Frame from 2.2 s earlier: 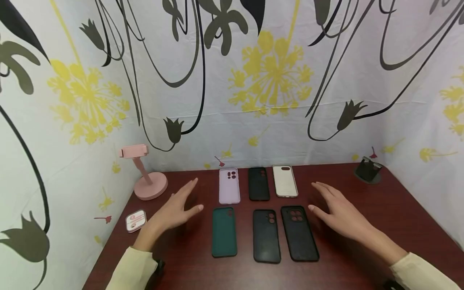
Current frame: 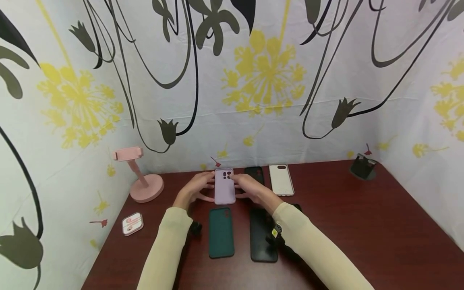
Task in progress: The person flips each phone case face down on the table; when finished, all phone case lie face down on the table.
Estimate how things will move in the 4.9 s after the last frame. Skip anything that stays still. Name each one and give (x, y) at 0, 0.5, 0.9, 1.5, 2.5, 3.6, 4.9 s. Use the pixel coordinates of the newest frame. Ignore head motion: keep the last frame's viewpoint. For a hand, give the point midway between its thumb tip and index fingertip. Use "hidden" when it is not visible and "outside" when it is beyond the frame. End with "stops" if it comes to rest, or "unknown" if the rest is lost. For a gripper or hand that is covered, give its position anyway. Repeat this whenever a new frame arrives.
left hand: (218, 173) (218, 171) (219, 170) (223, 166) (227, 166) (219, 172) (217, 179)
right hand: (235, 177) (235, 177) (234, 176) (230, 179) (231, 175) (236, 177) (234, 186)

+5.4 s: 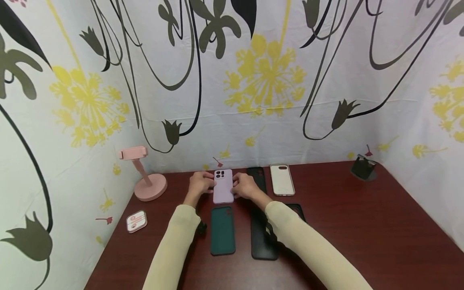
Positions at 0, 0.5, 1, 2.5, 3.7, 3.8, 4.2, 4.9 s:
left hand: (219, 179) (224, 166) (246, 167) (247, 166) (247, 163) (248, 164) (252, 165) (256, 167)
right hand: (236, 185) (252, 172) (264, 168) (262, 173) (255, 175) (255, 175) (257, 173) (260, 173)

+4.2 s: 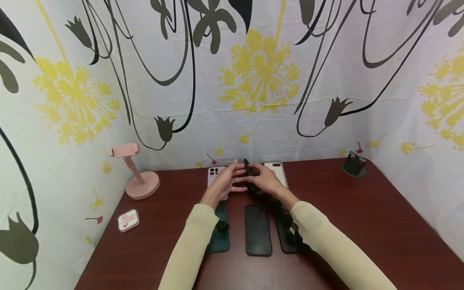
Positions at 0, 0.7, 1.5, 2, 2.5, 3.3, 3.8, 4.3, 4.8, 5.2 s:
left hand: (246, 162) (250, 164) (241, 163) (241, 166) (241, 170) (241, 175) (249, 166) (267, 162) (274, 163) (273, 163)
right hand: (251, 171) (255, 170) (259, 168) (259, 172) (258, 176) (258, 179) (261, 172) (279, 168) (285, 173) (284, 174)

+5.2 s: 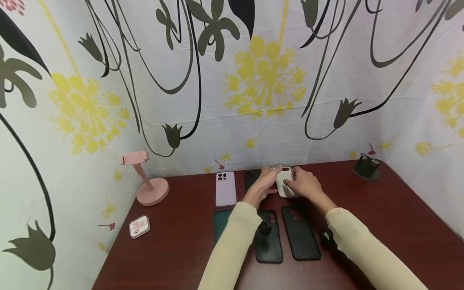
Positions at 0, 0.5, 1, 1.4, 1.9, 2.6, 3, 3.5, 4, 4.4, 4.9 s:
off-white phone case: (286, 182) (288, 181) (290, 180) (292, 180) (292, 178) (288, 173) (288, 177) (288, 179) (287, 181) stops
left hand: (281, 167) (283, 165) (285, 164) (291, 166) (293, 168) (280, 170) (281, 172) (281, 175) (280, 180) (279, 183) (283, 176)
right hand: (293, 177) (290, 176) (288, 175) (290, 171) (296, 168) (298, 167) (297, 175) (298, 179) stops

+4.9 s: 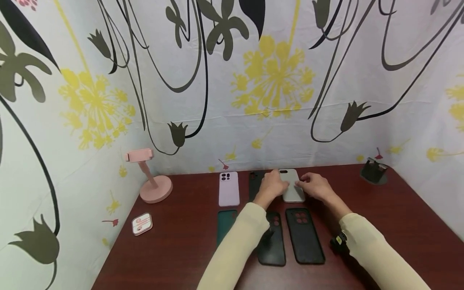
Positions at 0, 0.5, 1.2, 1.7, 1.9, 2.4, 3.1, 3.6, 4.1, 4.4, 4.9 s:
left hand: (288, 178) (279, 176) (248, 180) (217, 200) (216, 206) (222, 212) (225, 215) (228, 219) (233, 221) (234, 222) (233, 224)
right hand: (303, 181) (294, 179) (262, 200) (248, 218) (244, 221) (239, 225) (240, 223) (241, 223) (243, 219) (241, 219) (235, 223)

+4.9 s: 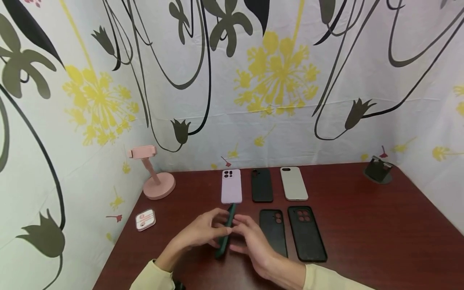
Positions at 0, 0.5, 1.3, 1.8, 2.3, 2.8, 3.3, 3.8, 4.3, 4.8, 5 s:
left hand: (236, 222) (229, 218) (223, 217) (220, 215) (221, 218) (222, 221) (223, 222) (224, 222) (224, 218) (242, 206) (255, 208)
right hand: (238, 221) (234, 226) (237, 224) (241, 220) (239, 221) (239, 224) (242, 228) (243, 229) (241, 222) (267, 211) (275, 212)

